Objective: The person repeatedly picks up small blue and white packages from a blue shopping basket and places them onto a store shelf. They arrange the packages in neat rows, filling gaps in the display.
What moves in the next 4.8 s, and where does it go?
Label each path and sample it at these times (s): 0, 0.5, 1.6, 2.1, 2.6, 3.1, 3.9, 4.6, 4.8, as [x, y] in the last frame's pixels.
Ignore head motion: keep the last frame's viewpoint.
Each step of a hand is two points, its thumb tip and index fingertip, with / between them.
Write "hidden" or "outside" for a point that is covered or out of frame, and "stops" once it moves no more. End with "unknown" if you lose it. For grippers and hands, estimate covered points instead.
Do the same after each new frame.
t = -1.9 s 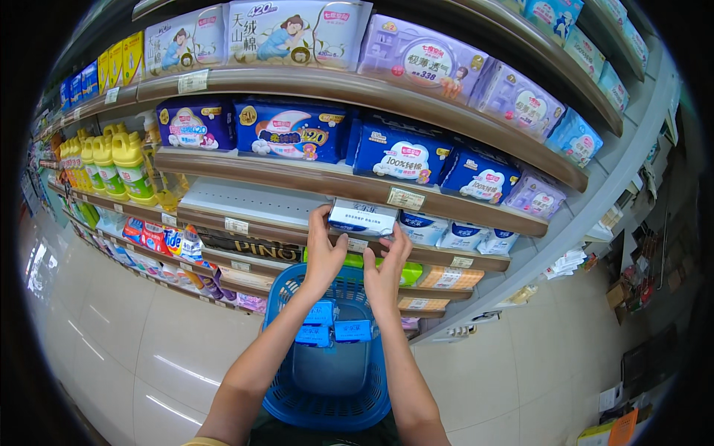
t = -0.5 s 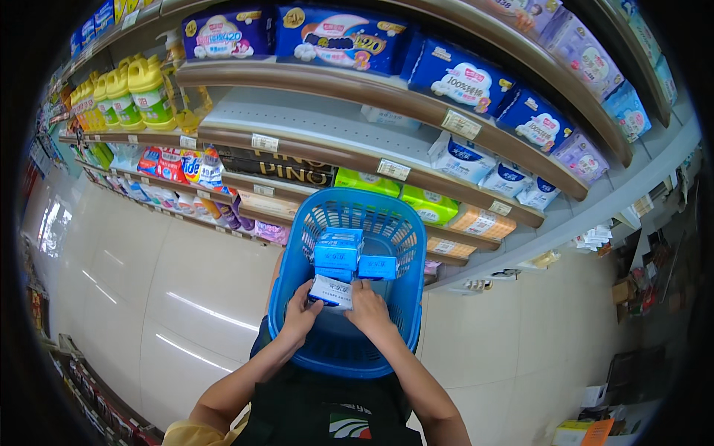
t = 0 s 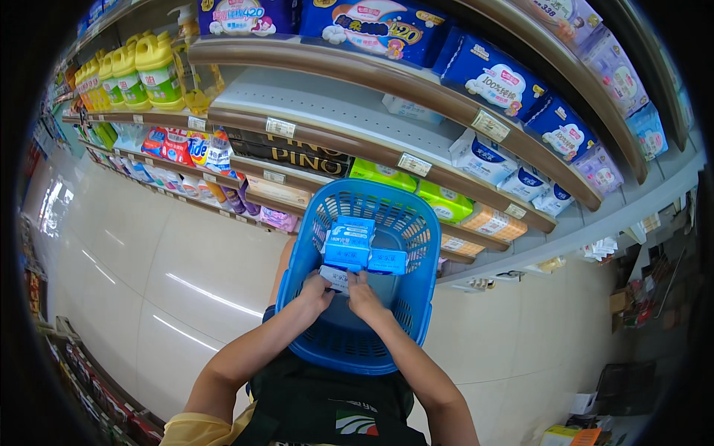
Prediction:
white and blue sanitary pad pack: [483, 158] [483, 158] [483, 158] [483, 165] [471, 158] [459, 186] [337, 273] [364, 287] [375, 294]
left hand: [331, 282]/[330, 265] [335, 282]/[329, 262] [370, 236]/[365, 200] [461, 168]/[456, 132] [446, 176]/[446, 144] [424, 211]/[423, 173] [328, 293]/[315, 261] [352, 306]/[349, 280] [368, 314]/[364, 295]
right hand: [350, 300]/[350, 274] [343, 296]/[349, 268] [390, 247]/[388, 248] [473, 184]/[506, 174] [464, 189]/[491, 177] [444, 218]/[487, 204] [346, 296]/[362, 266] [386, 304]/[387, 277] [395, 296]/[392, 280]

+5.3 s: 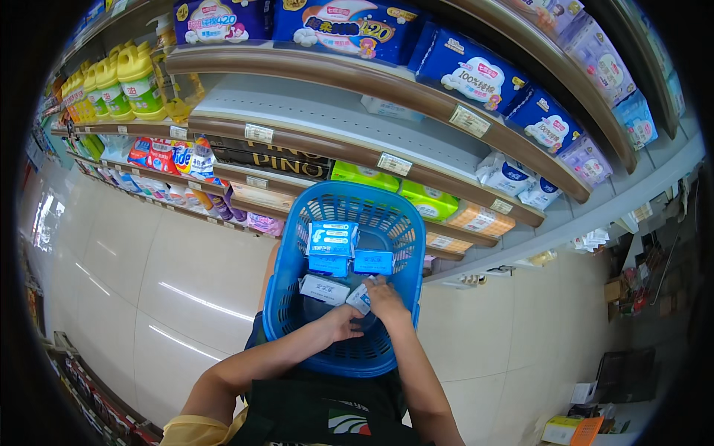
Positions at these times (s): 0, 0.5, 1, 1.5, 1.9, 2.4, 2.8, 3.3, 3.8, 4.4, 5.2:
white and blue sanitary pad pack: [392, 108] [392, 114] [392, 120] [393, 127] [392, 131] [377, 200] [381, 257] [357, 304] [323, 311] [326, 317] [338, 323]
left hand: [364, 315]/[365, 308] [363, 289]/[357, 274] [376, 118]/[366, 97] [374, 124]/[374, 99] [364, 140]/[357, 102] [352, 233]/[336, 183] [364, 274]/[348, 233] [351, 294]/[338, 283] [307, 320]/[312, 293] [310, 319]/[308, 307] [471, 198]/[472, 162]
right hand: [375, 295]/[365, 281] [369, 279]/[371, 275] [424, 130]/[430, 122] [405, 136]/[416, 124] [401, 154]/[427, 132] [387, 238]/[421, 198] [391, 278]/[416, 240] [378, 300]/[381, 284] [331, 331]/[336, 304] [324, 344]/[321, 321] [504, 208]/[518, 198]

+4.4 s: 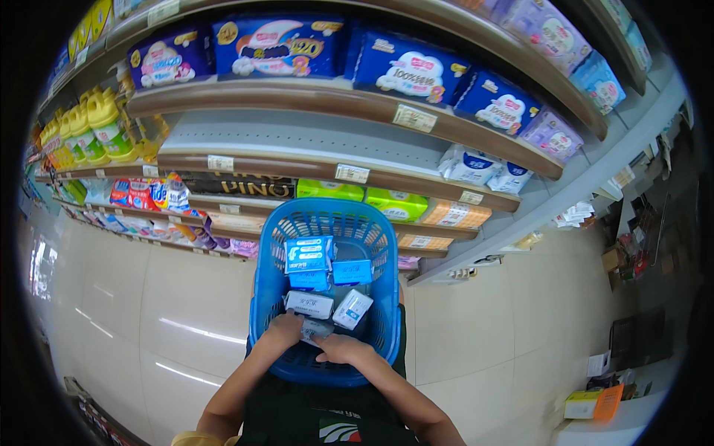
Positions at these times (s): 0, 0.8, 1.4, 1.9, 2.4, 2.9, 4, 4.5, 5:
white and blue sanitary pad pack: [469, 166] [469, 166] [465, 165] [455, 181] [390, 244] [346, 311] [346, 337] stops
left hand: [301, 336]/[298, 323] [437, 195]/[432, 159] [449, 179]/[438, 135] [433, 200]/[431, 160] [371, 270]/[354, 227] [343, 325]/[329, 288] [343, 331]/[339, 310] [382, 285]/[376, 283] [487, 204]/[481, 166]
right hand: [318, 358]/[312, 336] [472, 200]/[486, 186] [457, 188]/[486, 174] [452, 217]/[469, 201] [402, 271]/[419, 250] [374, 304]/[367, 285] [354, 319]/[347, 308] [391, 280]/[387, 273] [515, 199]/[524, 191]

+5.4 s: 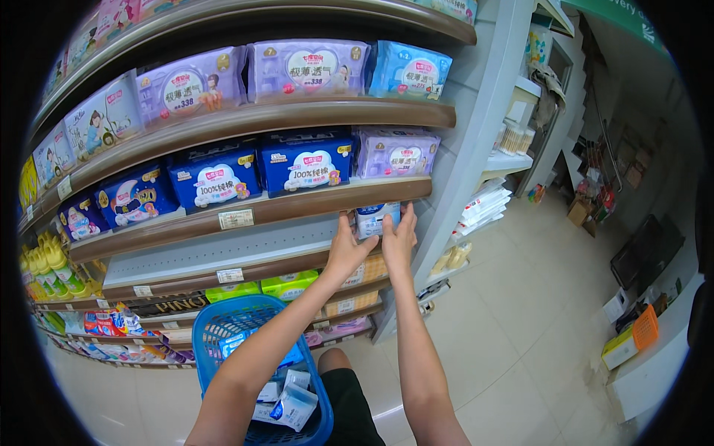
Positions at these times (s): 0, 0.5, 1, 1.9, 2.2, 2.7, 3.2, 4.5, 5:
white and blue sanitary pad pack: [376, 219] [350, 221] [318, 277] [280, 373] [288, 379] [287, 379] [289, 368] stops
white and blue sanitary pad pack: [354, 208] [354, 208] [354, 208] [354, 208] [354, 208] [354, 208] [354, 208] [362, 217] [341, 261]
left hand: [375, 237]/[346, 205] [343, 244]/[326, 216] [309, 301]/[286, 278] [273, 376]/[269, 362] [280, 374]/[281, 365] [281, 376]/[287, 363] [320, 305]/[317, 308] [347, 241]/[337, 211] [323, 298]/[309, 269]
right hand: [386, 217]/[409, 203] [361, 239]/[378, 219] [332, 297]/[351, 281] [300, 371]/[287, 356] [303, 374]/[296, 361] [299, 375]/[294, 362] [344, 290]/[347, 296] [381, 238]/[387, 213] [344, 285]/[370, 259]

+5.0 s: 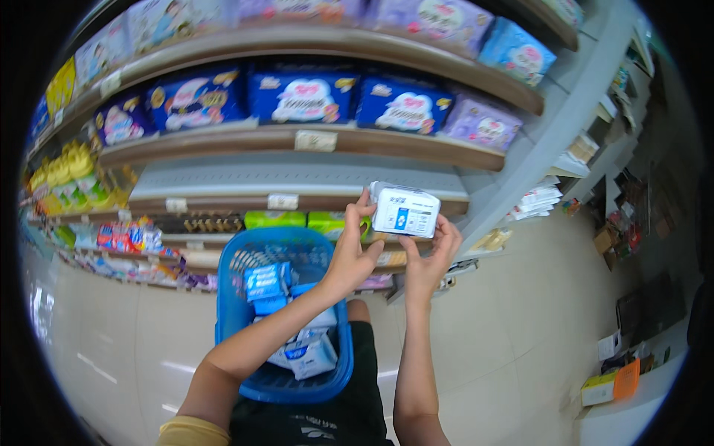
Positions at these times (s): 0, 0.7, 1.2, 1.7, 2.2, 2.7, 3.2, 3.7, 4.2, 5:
white and blue sanitary pad pack: [405, 211] [282, 319] [295, 348] [306, 341] [314, 346] stops
white and blue sanitary pad pack: hidden hidden hidden hidden hidden [404, 155] [412, 165] [419, 174] [416, 173] [336, 249]
left hand: [379, 244]/[374, 211] [277, 328]/[265, 300] [297, 363]/[290, 346] [299, 362]/[297, 347] [317, 297]/[314, 302] [378, 195]/[387, 172] [377, 176]/[383, 153] [387, 176]/[375, 152] [394, 187]/[386, 156] [329, 256]/[316, 214]
right hand: [402, 235]/[435, 216] [292, 315]/[299, 298] [304, 345]/[313, 338] [308, 348]/[315, 345] [333, 296]/[335, 296] [399, 183]/[406, 172] [392, 157]/[399, 143] [446, 183]/[449, 177] [429, 183]/[446, 169] [348, 256]/[371, 230]

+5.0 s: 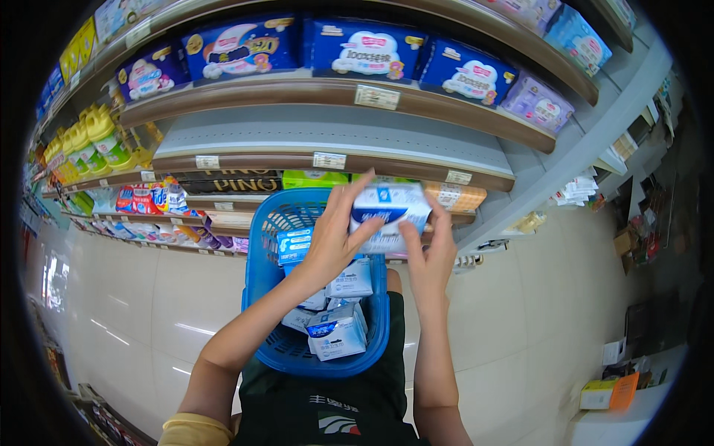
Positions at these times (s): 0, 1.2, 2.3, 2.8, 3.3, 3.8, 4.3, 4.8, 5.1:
white and blue sanitary pad pack: [389, 214] [345, 293] stops
white and blue sanitary pad pack: hidden hidden hidden hidden hidden hidden hidden [393, 140] [378, 171]
left hand: [380, 222]/[370, 176] [342, 284]/[344, 270] [391, 128]/[393, 118] [383, 129]/[385, 116] [388, 111]/[383, 94] [383, 111]/[379, 94] [380, 111]/[377, 94] [366, 126]/[361, 113] [357, 178]/[346, 140]
right hand: [400, 223]/[424, 198] [361, 294]/[363, 273] [401, 105]/[407, 96] [399, 110]/[408, 99] [398, 114]/[409, 102] [396, 112]/[406, 103] [402, 113]/[416, 102] [392, 143]/[408, 120] [391, 187]/[408, 153]

